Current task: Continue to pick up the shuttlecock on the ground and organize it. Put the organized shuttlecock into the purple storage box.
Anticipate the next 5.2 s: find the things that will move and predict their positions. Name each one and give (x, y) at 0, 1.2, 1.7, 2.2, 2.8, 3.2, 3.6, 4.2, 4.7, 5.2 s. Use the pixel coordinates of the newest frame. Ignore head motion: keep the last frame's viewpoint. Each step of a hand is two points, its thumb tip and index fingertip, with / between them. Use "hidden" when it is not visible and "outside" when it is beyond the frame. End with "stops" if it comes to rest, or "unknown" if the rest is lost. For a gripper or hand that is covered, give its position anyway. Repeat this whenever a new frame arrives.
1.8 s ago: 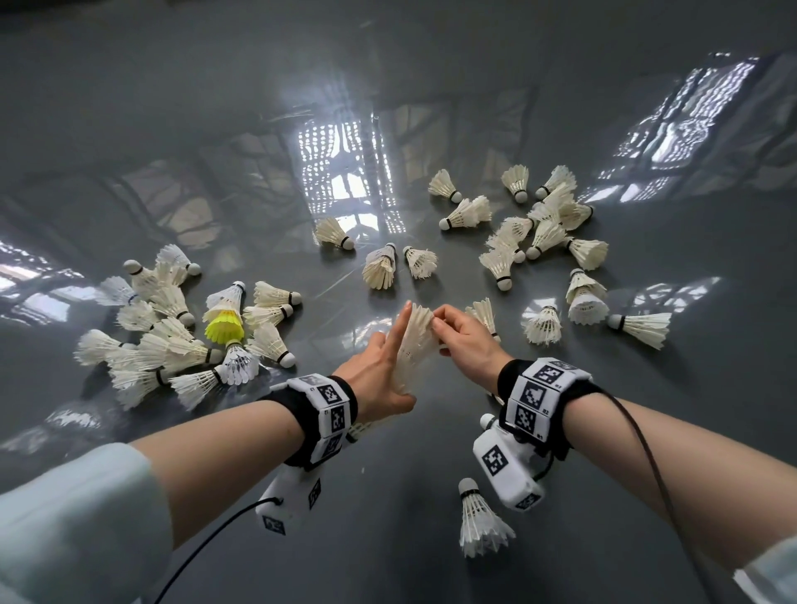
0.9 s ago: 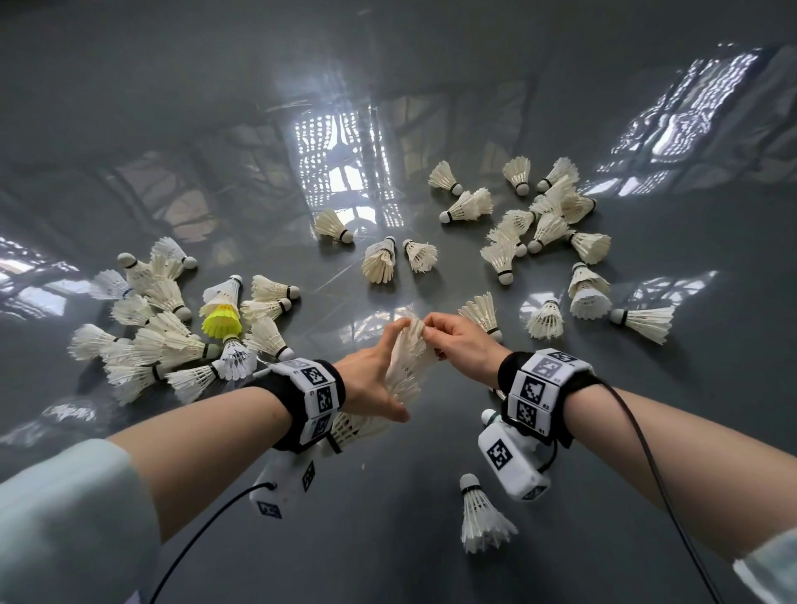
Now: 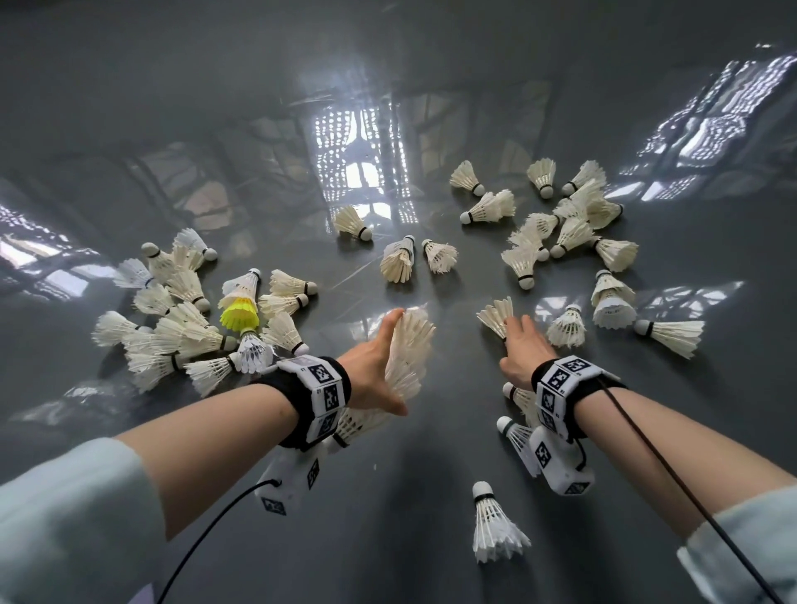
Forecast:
stack of white shuttlecocks: (398, 371) (394, 369) (388, 370) (396, 374) (398, 355) (355, 332) outside outside outside outside
cream feather shuttlecock: (498, 319) (477, 438) (446, 388) (452, 301) (434, 320) (388, 291) outside outside hidden hidden
left hand: (408, 410)/(397, 307) (404, 405)/(392, 306) (399, 406)/(386, 305) (399, 413)/(398, 313) (400, 385)/(384, 294) (366, 363)/(343, 288) outside outside outside outside
right hand: (511, 361)/(508, 330) (456, 411)/(490, 393) (448, 384)/(443, 359) (466, 309)/(465, 311) (454, 321)/(443, 325) (378, 305)/(387, 291) outside/(3, 333) outside outside outside

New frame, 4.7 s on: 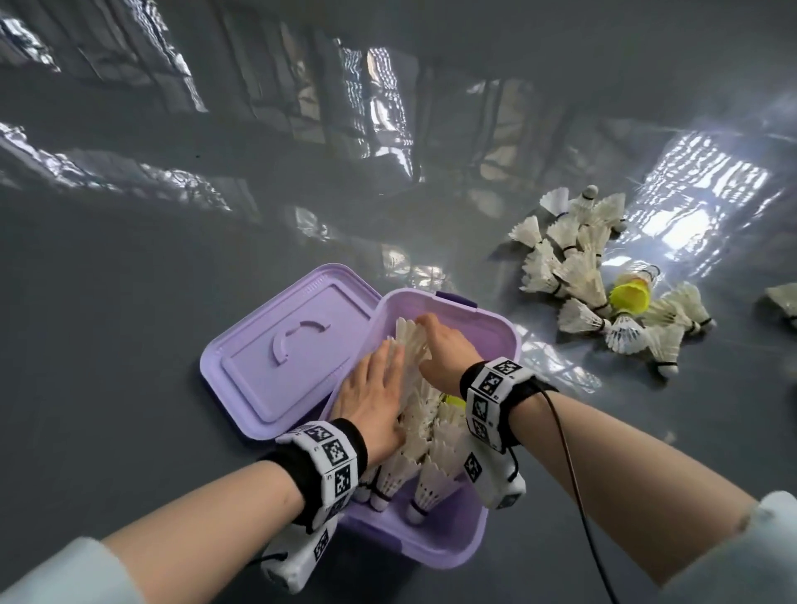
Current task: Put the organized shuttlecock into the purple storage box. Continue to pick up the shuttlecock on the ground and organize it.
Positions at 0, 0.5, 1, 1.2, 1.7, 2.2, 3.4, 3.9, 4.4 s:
stack of white shuttlecocks: (401, 380) (394, 373) (397, 364) (395, 383) (337, 394) stops
white feather shuttlecock: outside outside outside outside outside outside outside (762, 502) (772, 503)
left hand: (402, 422)/(396, 339) (386, 402)/(397, 350) (422, 389)/(406, 338) (428, 352)/(414, 338) (603, 307)/(591, 321) outside (787, 585)/(785, 572) (728, 501)/(722, 483) (742, 512)/(730, 493)
right hand: (423, 359)/(417, 324) (417, 378)/(410, 316) (424, 361)/(432, 311) (437, 343)/(438, 342) (677, 342)/(669, 353) outside outside outside outside

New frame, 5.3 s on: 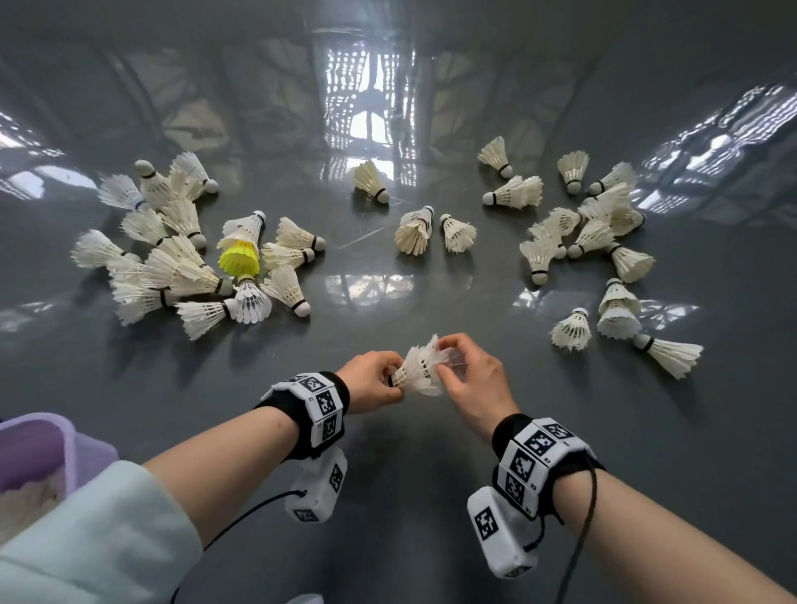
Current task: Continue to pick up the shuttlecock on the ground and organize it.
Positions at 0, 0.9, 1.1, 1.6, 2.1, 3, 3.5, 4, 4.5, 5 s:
white feather shuttlecock: (413, 371) (244, 342) (200, 335) (183, 362) (181, 372) (114, 366) (3, 331) (109, 335) (142, 357) (132, 396)
bright white shuttlecock: (441, 357) (250, 311) (206, 300) (191, 323) hidden hidden hidden hidden hidden hidden
white feather shuttlecock: (286, 290) (286, 290) (286, 290) (300, 313) (186, 320) (132, 299) (72, 265) (134, 247) hidden hidden
bright white shuttlecock: (249, 301) (249, 301) (249, 301) (249, 301) (243, 301) (231, 300) (202, 255) (191, 198) (158, 276) (118, 320)
white feather shuttlecock: (203, 318) (203, 318) (203, 318) (203, 318) (203, 318) (203, 318) (203, 318) (203, 318) (203, 318) (194, 300)
left hand: (402, 394)/(406, 376) (242, 293)/(229, 249) (194, 295)/(197, 290) (207, 327)/(190, 311) (213, 334)/(187, 323) (113, 308)/(103, 290) (44, 275)/(24, 243) (126, 265)/(103, 257) (191, 293)/(89, 237) (131, 336)/(77, 296)
right hand: (439, 364)/(437, 347) (187, 275)/(199, 264) (233, 264)/(232, 254) (273, 302)/(279, 297) (182, 306)/(194, 312) (247, 309)/(220, 315) (193, 259)/(217, 266) (178, 185)/(195, 204) (159, 248)/(159, 267) (191, 311)/(150, 307)

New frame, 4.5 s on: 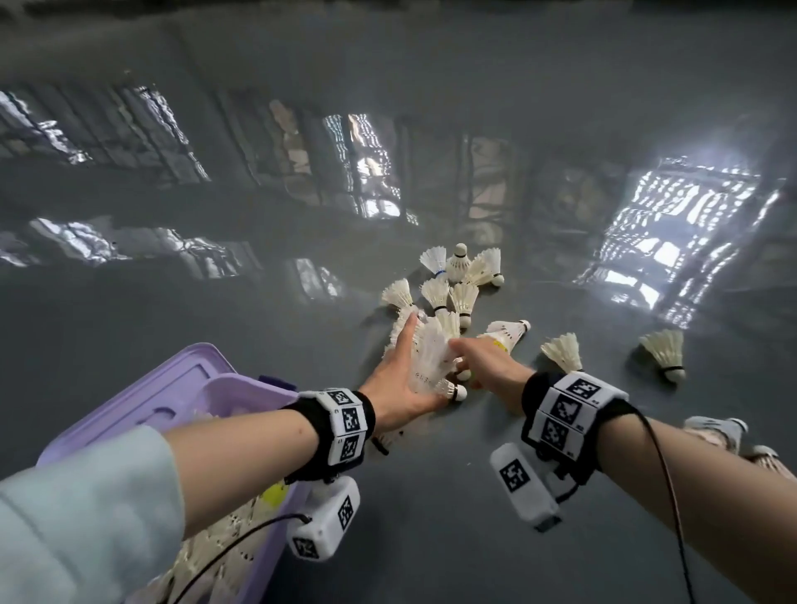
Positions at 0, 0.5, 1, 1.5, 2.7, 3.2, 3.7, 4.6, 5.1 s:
white feather shuttlecock: (396, 427) (366, 438) (369, 461) (369, 471) (369, 470) (375, 466) (372, 466) (372, 484) (360, 461)
bright white shuttlecock: (433, 352) (386, 361) (408, 392) hidden hidden hidden hidden hidden hidden
white feather shuttlecock: (452, 391) (448, 375) (443, 359) (415, 382) (414, 393) (424, 392) hidden hidden hidden
cream feather shuttlecock: (428, 341) (428, 341) (428, 341) (428, 341) (451, 329) (441, 340) (429, 366) (423, 392) (393, 365)
left hand: (458, 399)/(417, 312) (393, 391)/(380, 339) (407, 423)/(400, 364) (415, 439)/(402, 356) (407, 430)/(405, 367) (415, 431)/(415, 366) (421, 431)/(422, 351) (424, 449)/(413, 366) (401, 413)/(379, 341)
right hand: (453, 341)/(445, 358) (438, 394)/(413, 371) (451, 348)/(451, 354) (426, 370)/(426, 373) (462, 359)/(458, 357) (453, 338)/(459, 349) (443, 354)/(440, 368) (424, 374)/(425, 387) (440, 424)/(404, 414)

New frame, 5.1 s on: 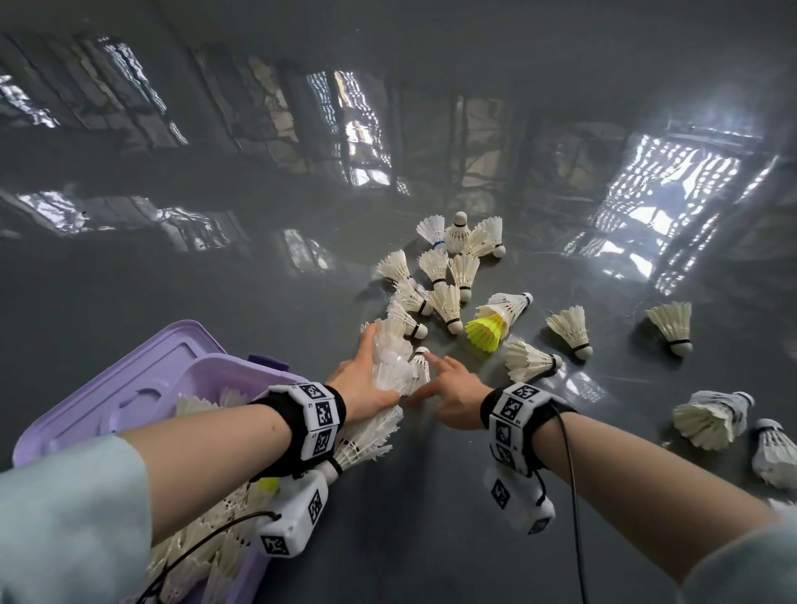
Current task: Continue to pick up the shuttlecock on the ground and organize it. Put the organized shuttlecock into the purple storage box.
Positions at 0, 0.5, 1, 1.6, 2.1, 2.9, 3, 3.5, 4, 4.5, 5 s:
white feather shuttlecock: (359, 445) (365, 452) (343, 446) (103, 540) hidden hidden hidden hidden hidden hidden hidden
cream feather shuttlecock: (392, 345) (412, 355) hidden hidden hidden hidden hidden hidden hidden hidden hidden
cream feather shuttlecock: (447, 306) (450, 309) (421, 324) (200, 356) (225, 424) hidden hidden hidden hidden hidden hidden
yellow shuttlecock: (484, 331) (484, 331) (484, 331) (484, 331) (484, 331) (484, 331) (484, 331) (484, 331) (485, 332) (467, 313) (433, 367)
white feather shuttlecock: (406, 323) (406, 323) (406, 323) (406, 323) (406, 323) (406, 323) (406, 323) (406, 323) (412, 328) (431, 363) (429, 396)
white feather shuttlecock: (412, 298) (412, 298) (412, 298) (412, 298) (412, 298) (412, 298) (412, 298) (412, 298) (412, 298) (402, 351) (402, 383)
left hand: (401, 394)/(376, 318) (410, 408)/(400, 330) (402, 397)/(392, 308) (174, 431)/(136, 363) (207, 512)/(209, 443) (205, 437)/(210, 421) (218, 396)/(224, 398) (379, 340)/(381, 338) (408, 332)/(404, 323) (397, 341)/(401, 328) (397, 369)/(405, 369)
right hand: (441, 404)/(403, 394) (459, 308)/(463, 320) (431, 311)/(433, 336) (235, 349)/(225, 376) (252, 414)/(262, 429) (255, 402)/(248, 358) (274, 370)/(267, 342) (481, 344)/(479, 329) (493, 364)/(497, 346) (477, 318)/(485, 322) (446, 365)/(453, 376)

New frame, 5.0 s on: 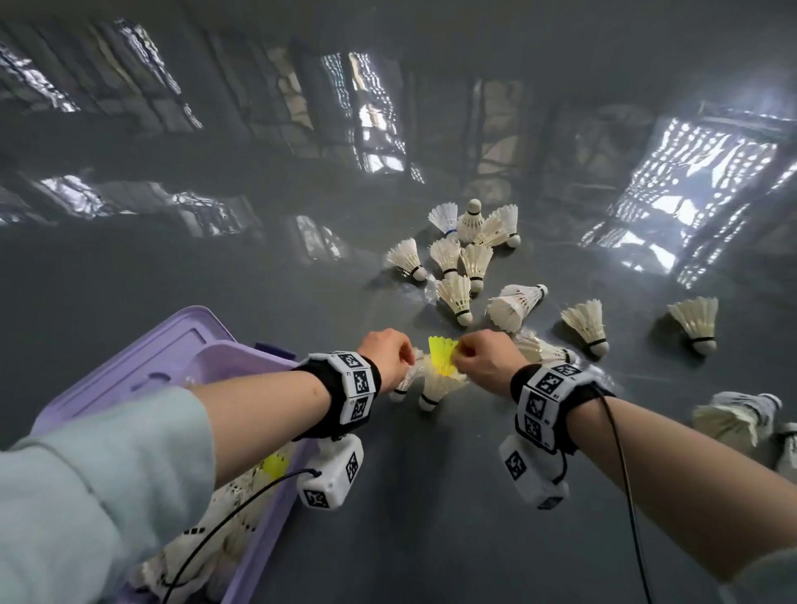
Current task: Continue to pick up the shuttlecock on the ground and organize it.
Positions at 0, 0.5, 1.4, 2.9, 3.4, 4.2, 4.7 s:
yellow shuttlecock: (442, 356) (455, 366) (439, 326) (425, 332) (439, 346) stops
white feather shuttlecock: (437, 386) (440, 387) (423, 335) (425, 355) (437, 367) (433, 362) (436, 369)
white feather shuttlecock: (410, 372) (416, 362) (405, 356) hidden hidden (408, 397) (408, 405)
cream feather shuttlecock: (504, 311) (504, 311) (504, 311) (504, 311) (469, 304) (443, 324) (446, 330)
left hand: (405, 357)/(413, 358) (419, 389)/(387, 347) (410, 381)/(396, 358) (425, 370)/(422, 317) (436, 382)/(444, 323) (440, 380)/(419, 298) (441, 388)/(440, 305)
right hand: (456, 355)/(463, 366) (455, 379)/(465, 374) (439, 341)/(443, 345) (519, 352)/(510, 332) (481, 306)/(481, 315) (452, 332)/(454, 342) (485, 316)/(483, 307)

